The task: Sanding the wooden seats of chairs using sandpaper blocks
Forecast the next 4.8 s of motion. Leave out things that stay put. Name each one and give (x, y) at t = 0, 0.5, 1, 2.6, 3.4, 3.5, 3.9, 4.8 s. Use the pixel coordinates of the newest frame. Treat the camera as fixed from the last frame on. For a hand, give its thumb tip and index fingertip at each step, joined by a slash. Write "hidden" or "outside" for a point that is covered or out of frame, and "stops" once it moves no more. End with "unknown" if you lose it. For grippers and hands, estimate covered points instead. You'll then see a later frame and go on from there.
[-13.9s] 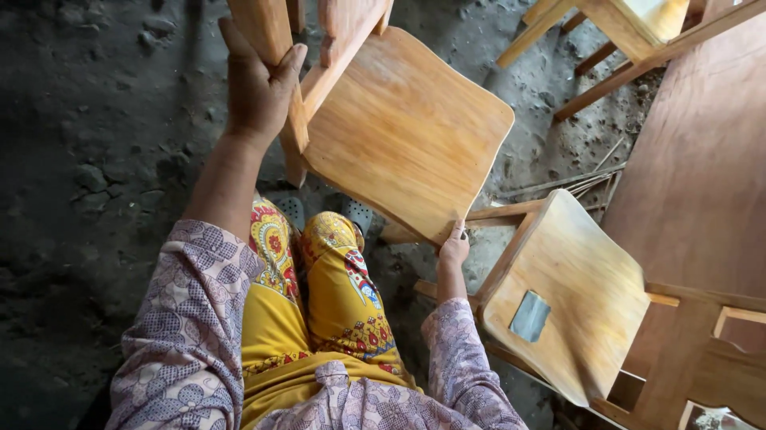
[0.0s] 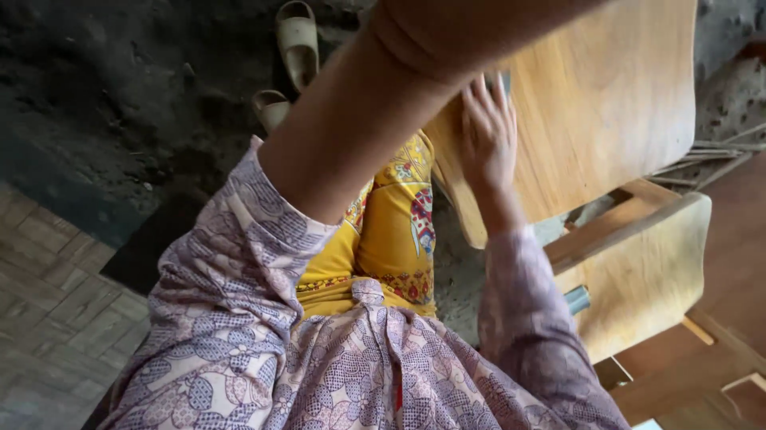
orange-brown wooden chair: hidden hidden (576, 162) (540, 99) (559, 98) (562, 97) (570, 96) (564, 92)
dark gray sandpaper block: (493, 91) (495, 44) hidden (510, 172) (525, 195) (531, 189) (483, 50) (549, 121)
right hand: (464, 113)/(459, 97) (472, 70)/(469, 47) (509, 285)/(511, 271) (569, 182)/(584, 183) (583, 190)/(580, 188) (589, 191)/(587, 188) (608, 196)/(580, 184) (608, 196)/(591, 184)

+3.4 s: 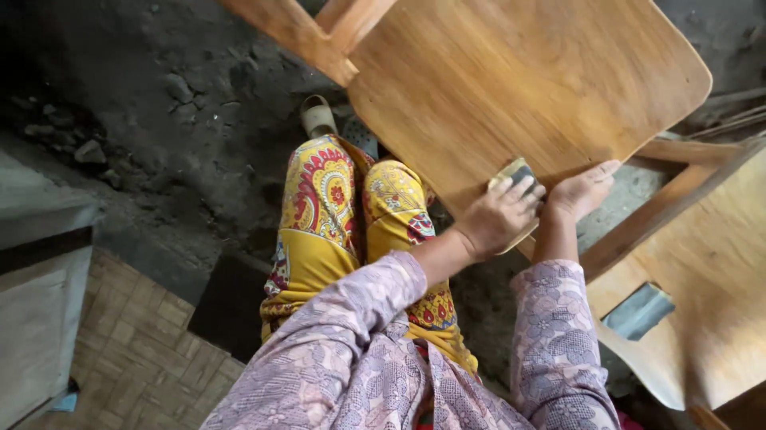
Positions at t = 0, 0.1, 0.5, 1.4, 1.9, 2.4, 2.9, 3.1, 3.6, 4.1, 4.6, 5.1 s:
orange-brown wooden chair: (521, 84) (520, 81) (522, 78) (513, 76) (519, 77) (517, 87) (515, 87) (505, 90) (505, 89) (508, 89) stops
dark gray sandpaper block: (516, 184) (518, 176) (415, 69) (483, 104) (405, 37) (510, 165) (414, 62) (414, 64) (423, 63) (437, 55) (532, 151) (468, 55)
left hand: (529, 203)/(540, 188) (524, 199)/(535, 187) (444, 90)/(442, 67) (485, 119)/(490, 98) (422, 63)/(430, 27) (498, 176)/(520, 170) (448, 102)/(442, 55) (429, 102)/(441, 60) (453, 87)/(449, 57) (454, 64)/(448, 56) (529, 160)/(547, 147) (488, 76)/(474, 44)
right hand: (600, 165)/(603, 165) (604, 164)/(607, 162) (622, 161)/(594, 160) (619, 162)/(606, 156) (611, 159)/(605, 159) (622, 159)/(607, 158) (619, 162)/(605, 156) (617, 162)/(585, 164) (616, 163)/(582, 165) (619, 163)/(589, 162) (618, 163)/(602, 157) (614, 164)/(609, 163)

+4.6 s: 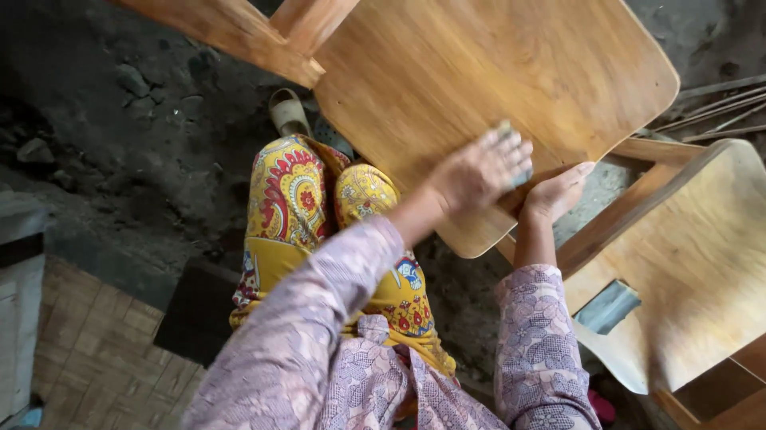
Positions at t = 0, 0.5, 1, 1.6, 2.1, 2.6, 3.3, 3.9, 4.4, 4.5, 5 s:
dark gray sandpaper block: (510, 155) (444, 56) (406, 5) (449, 18) (503, 149) (469, 137) (494, 229) (457, 184) (373, 113) (436, 184) (381, 54)
left hand: (507, 165)/(525, 152) (464, 78)/(449, 45) (430, 25)/outside (465, 46)/(472, 32) (505, 175)/(517, 153) (465, 155)/(479, 131) (490, 237)/(509, 212) (454, 195)/(467, 174) (388, 140)/(397, 116) (430, 200)/(449, 180) (397, 83)/(403, 54)
right hand: (593, 166)/(578, 158) (589, 167)/(584, 164) (593, 167)/(580, 158) (594, 165)/(586, 154) (578, 166)/(594, 158) (597, 166)/(596, 159) (597, 164)/(594, 158) (592, 164)/(585, 154) stops

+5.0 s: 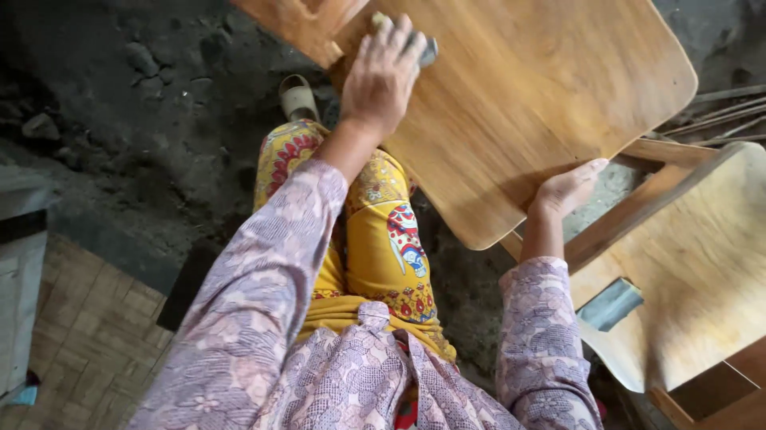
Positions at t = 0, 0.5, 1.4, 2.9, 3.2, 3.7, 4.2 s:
orange-brown wooden chair: (509, 84) (503, 80) (504, 83) (486, 66) (486, 66) (489, 64) (493, 61)
dark gray sandpaper block: (405, 41) (528, 67) outside (510, 170) (539, 169) (499, 74) (515, 39)
left hand: (418, 72)/(426, 41) (523, 86)/(538, 61) outside (428, 135)/(435, 124) (407, 78)/(412, 45) (407, 67)/(403, 29) (406, 67)/(404, 26)
right hand: (603, 164)/(599, 157) (607, 167)/(597, 156) (598, 167)/(597, 165) (504, 172)/(504, 164) (537, 174)/(549, 148) (487, 75)/(499, 52) (503, 55)/(502, 34)

